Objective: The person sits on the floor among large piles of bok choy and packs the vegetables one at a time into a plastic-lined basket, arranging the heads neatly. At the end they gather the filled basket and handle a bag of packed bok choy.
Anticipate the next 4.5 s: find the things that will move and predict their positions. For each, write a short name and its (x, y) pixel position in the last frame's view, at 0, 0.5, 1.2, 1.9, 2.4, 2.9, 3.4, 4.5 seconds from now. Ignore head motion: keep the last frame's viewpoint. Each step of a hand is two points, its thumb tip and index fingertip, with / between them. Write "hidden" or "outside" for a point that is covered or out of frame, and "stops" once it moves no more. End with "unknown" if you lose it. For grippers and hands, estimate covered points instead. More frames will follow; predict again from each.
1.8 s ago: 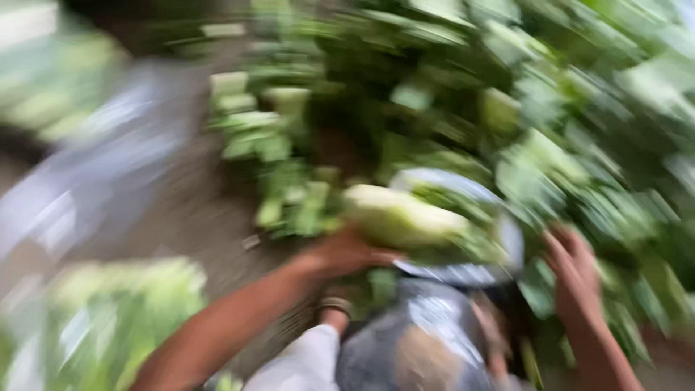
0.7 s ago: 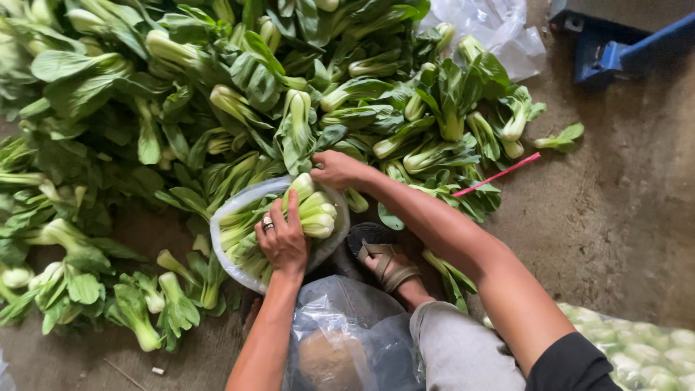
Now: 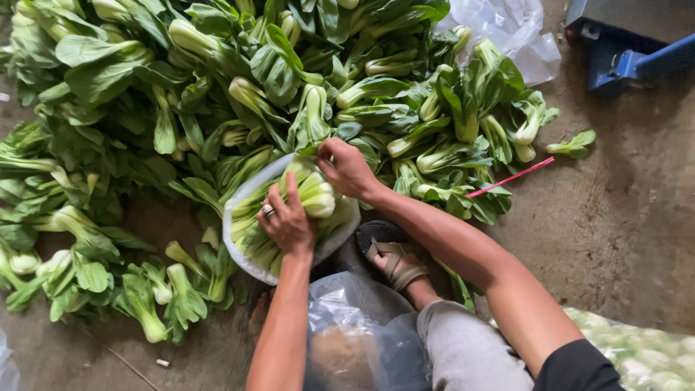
clear plastic bag of bok choy with rolled rim: (291, 217) (296, 221) (298, 221) (294, 220) (292, 217) (274, 226) (291, 215) (276, 228)
bunch of bok choy: (304, 195) (317, 209) (318, 210) (312, 212) (308, 203) (275, 219) stops
left hand: (298, 192)/(290, 170) (334, 236)/(310, 186) (345, 203)/(322, 173) (332, 198)/(310, 170) (349, 214)/(332, 182) (255, 239)/(250, 241) (276, 264)/(279, 269) (234, 281)/(253, 281)
right hand: (318, 162)/(320, 154) (351, 184)/(348, 182) (334, 176)/(346, 173) (344, 171)/(353, 149) (350, 197)/(368, 209) (304, 228)/(280, 202) (303, 224)/(278, 194) (461, 181)/(454, 172)

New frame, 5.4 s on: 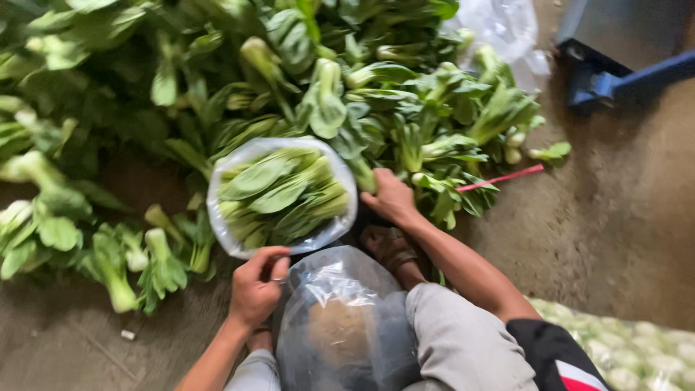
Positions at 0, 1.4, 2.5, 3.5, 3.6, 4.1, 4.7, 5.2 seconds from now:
bunch of bok choy: (358, 163) (158, 217) (157, 240) (112, 244) (118, 245) (131, 284) (251, 231) (247, 239)
left hand: (284, 260)/(285, 252) (232, 229)/(179, 180) (215, 227)/(186, 210) (172, 242)/(140, 215) (180, 240)/(149, 216) (228, 282)/(192, 218) (273, 254)/(235, 205) (288, 256)/(241, 209)
right hand: (361, 193)/(372, 174) (280, 194)/(267, 131) (229, 248)/(190, 206) (217, 13)/outside (224, 8)/outside (280, 238)/(263, 155) (286, 232)/(294, 168) (273, 243)/(276, 177)

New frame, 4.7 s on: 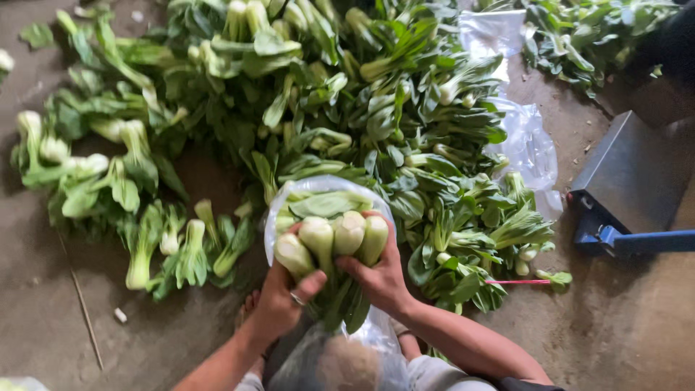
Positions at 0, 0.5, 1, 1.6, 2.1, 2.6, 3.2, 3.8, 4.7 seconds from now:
bunch of bok choy: (332, 250) (314, 258) (315, 254) (270, 257) (302, 251) (314, 249) (353, 219) (399, 245) (302, 229)
left hand: (325, 279)/(304, 227) (329, 288)/(301, 233) (331, 274)/(311, 245) (300, 268)/(262, 239) (319, 269)/(291, 244) (317, 289)/(313, 257) (312, 237)/(339, 215) (270, 242)/(260, 233) (282, 182)/(284, 183)
right hand: (339, 265)/(362, 215) (323, 271)/(343, 217) (340, 255)/(368, 205) (415, 208)/(416, 191) (330, 249)/(338, 213) (330, 252)/(345, 209) (337, 218)/(356, 184) (397, 285)/(402, 206) (315, 257)/(298, 189)

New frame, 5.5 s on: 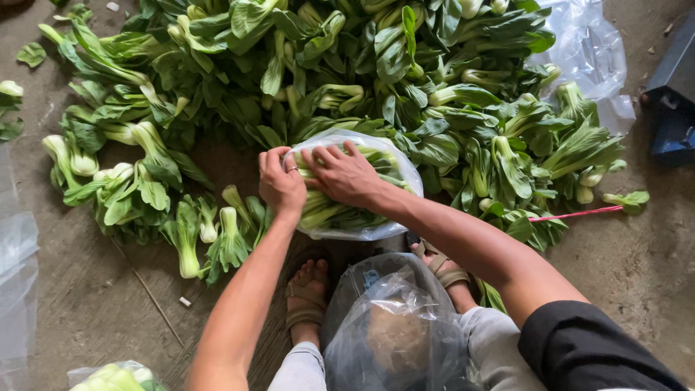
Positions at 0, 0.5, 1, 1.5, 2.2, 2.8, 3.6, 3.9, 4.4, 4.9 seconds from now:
clear plastic bag of bok choy with rolled rim: (354, 186) (352, 176) (353, 179) (357, 189) (360, 185) (363, 182) (365, 189) (365, 193) (361, 193) (360, 198)
bunch of bok choy: (331, 190) (330, 183) (330, 180) (342, 180) (343, 175) (347, 176) (349, 185) (350, 185) (347, 186) (347, 190)
left hand: (290, 148)/(286, 146) (276, 179)/(278, 172) (314, 217)/(308, 211) (325, 217)/(314, 217) (302, 166)/(296, 148) (416, 214)/(399, 186) (302, 159)/(298, 158) (306, 159)/(303, 159) (300, 186)/(289, 183) (313, 235)/(317, 252)
right hand: (311, 185)/(305, 154) (302, 203)/(306, 159) (326, 221)/(304, 182) (333, 222)/(311, 199) (339, 226)/(324, 180) (357, 231)/(330, 183) (339, 235)/(328, 183) (329, 238)/(313, 176) (331, 237)/(308, 173) (343, 237)/(332, 225)

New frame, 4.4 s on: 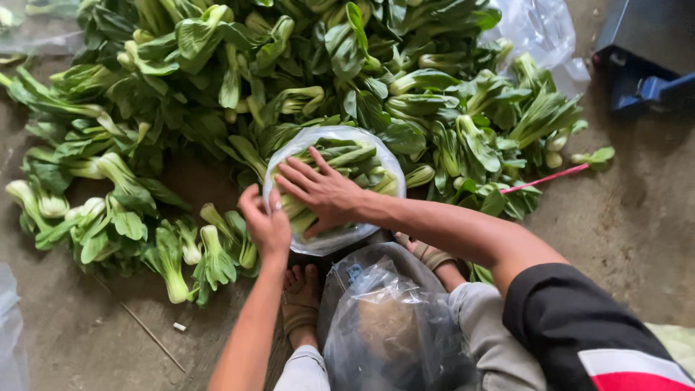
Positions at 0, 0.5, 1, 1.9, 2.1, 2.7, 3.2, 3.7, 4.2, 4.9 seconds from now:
left hand: (274, 192)/(263, 190) (295, 238)/(302, 254) (303, 236)/(307, 251) (258, 189)/(268, 191) (227, 193)/(242, 175) (272, 193)/(264, 173) (266, 170)/(263, 170) (274, 174)/(266, 167) (272, 169)/(275, 155) (337, 223)/(339, 226)
right hand: (312, 237)/(279, 178) (324, 235)/(311, 225) (310, 230)/(311, 224) (308, 224)/(285, 204) (318, 245)/(294, 212) (327, 209)/(289, 204) (301, 207)/(293, 172) (303, 204)/(298, 182) (304, 199)/(291, 170) (344, 201)/(343, 195)

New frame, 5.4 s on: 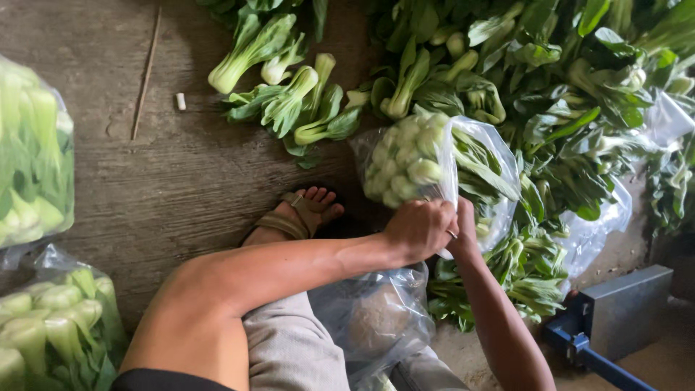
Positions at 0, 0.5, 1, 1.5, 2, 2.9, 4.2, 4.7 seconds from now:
clear plastic bag of bok choy with rolled rim: (440, 179) (436, 185) (433, 185) (441, 193) (419, 188) (389, 185) (371, 178) (366, 175)
head of bok choy: hidden hidden hidden hidden hidden hidden (511, 292) (414, 338)
left hand: (448, 227)/(443, 226) (430, 197)/(402, 171) (435, 213)/(440, 184) (391, 178)/(376, 160) (355, 186)/(355, 177) (299, 146)/(305, 134) (325, 231)/(332, 224) (318, 240)/(326, 233)
right hand: (431, 217)/(438, 199) (432, 210)/(434, 199) (413, 218)/(422, 187) (459, 220)/(476, 201) (463, 227)/(460, 220) (448, 245)/(439, 243) (522, 292)/(532, 281) (404, 328)/(405, 325)

